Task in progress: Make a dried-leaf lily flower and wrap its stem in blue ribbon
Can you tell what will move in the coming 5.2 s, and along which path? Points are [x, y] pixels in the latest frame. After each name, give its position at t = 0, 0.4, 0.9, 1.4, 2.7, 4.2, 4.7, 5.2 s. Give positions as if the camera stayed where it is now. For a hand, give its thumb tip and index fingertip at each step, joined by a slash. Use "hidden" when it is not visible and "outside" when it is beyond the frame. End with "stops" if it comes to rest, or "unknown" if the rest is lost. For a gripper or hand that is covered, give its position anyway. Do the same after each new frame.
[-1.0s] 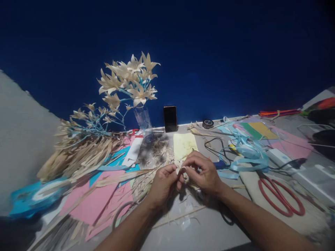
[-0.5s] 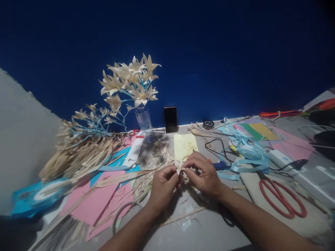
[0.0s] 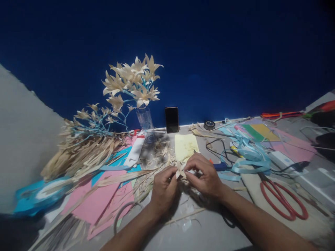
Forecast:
left hand: [179, 173]/[183, 180] [179, 174]/[181, 185] [178, 172]/[179, 185] [179, 172]/[181, 180] [177, 172]/[179, 182] [180, 175]/[187, 179] [180, 170]/[181, 177] [180, 171]/[178, 175]
right hand: [186, 170]/[187, 174] [186, 170]/[189, 175] [185, 170]/[187, 173] [184, 172]/[186, 174] [188, 168]/[189, 172] [182, 176]/[185, 173] [180, 173]/[181, 169] [181, 173]/[178, 173]

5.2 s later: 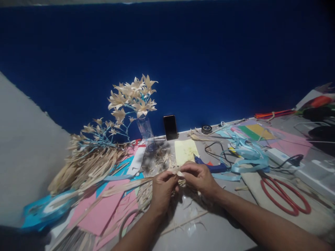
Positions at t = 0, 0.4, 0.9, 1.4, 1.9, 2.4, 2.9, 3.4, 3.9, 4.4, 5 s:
small dried-leaf lily flower: [178, 173] [179, 174] [182, 173] [188, 162] [190, 161] [192, 159] [191, 162] [183, 177] [172, 177] [177, 183] [169, 180]
left hand: [181, 174]/[179, 178] [180, 173]/[180, 177] [185, 179]/[185, 177] [179, 173]/[183, 174] [182, 175]/[179, 179] unknown
right hand: [181, 175]/[179, 176] [182, 172]/[180, 172] [183, 169]/[187, 174] [189, 159]/[195, 165] [191, 157]/[197, 163] [192, 158]/[198, 163] [192, 159]/[196, 163] [184, 171]/[186, 176] [181, 174]/[182, 178] [175, 189]/[173, 187] [179, 201]/[167, 177]

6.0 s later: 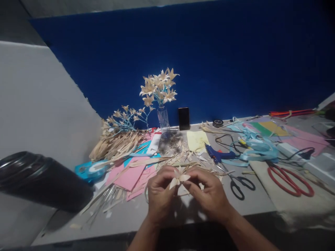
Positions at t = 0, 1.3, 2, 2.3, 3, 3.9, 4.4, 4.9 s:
small dried-leaf lily flower: [179, 178] [180, 183] [179, 181] [178, 182] [167, 150] [152, 143] [160, 146] [162, 148]
left hand: [182, 181]/[179, 183] [182, 182]/[180, 186] [181, 181]/[179, 186] [178, 181]/[177, 185] [169, 153]/[165, 156] [158, 146]/[153, 148] [165, 151]/[159, 151] [168, 152]/[164, 155]
right hand: [184, 183]/[183, 186] [188, 181]/[189, 190] [185, 181]/[187, 190] [185, 183]/[187, 192] [195, 149]/[196, 153] [195, 166]/[195, 168] [189, 158]/[194, 161] [196, 148]/[200, 154]

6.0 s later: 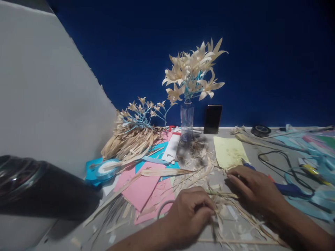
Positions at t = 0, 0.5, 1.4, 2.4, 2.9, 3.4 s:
small dried-leaf lily flower: [215, 209] [203, 184] [202, 185] [171, 155] [172, 156] [145, 160]
left hand: [209, 212]/[217, 218] [196, 188]/[199, 190] [195, 187]/[197, 189] [176, 158]/[169, 159] [176, 157]/[170, 158] [145, 154]/[136, 160]
right hand: [230, 177]/[230, 181] [182, 148]/[183, 149] unknown

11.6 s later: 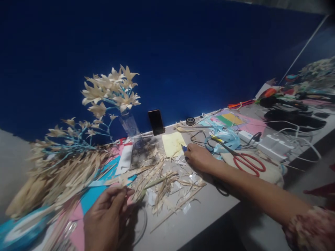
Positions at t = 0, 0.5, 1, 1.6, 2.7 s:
small dried-leaf lily flower: [126, 182] [115, 184] [61, 206] [146, 163] [157, 170]
left hand: [127, 187]/[123, 190] [122, 186]/[120, 188] [71, 211]/[66, 215] [149, 164]/[148, 165] [157, 168]/[153, 172]
right hand: [189, 158]/[189, 159] [173, 153]/[168, 155] [171, 164]/[160, 166] [160, 170]/[162, 171] [161, 173]/[161, 179]

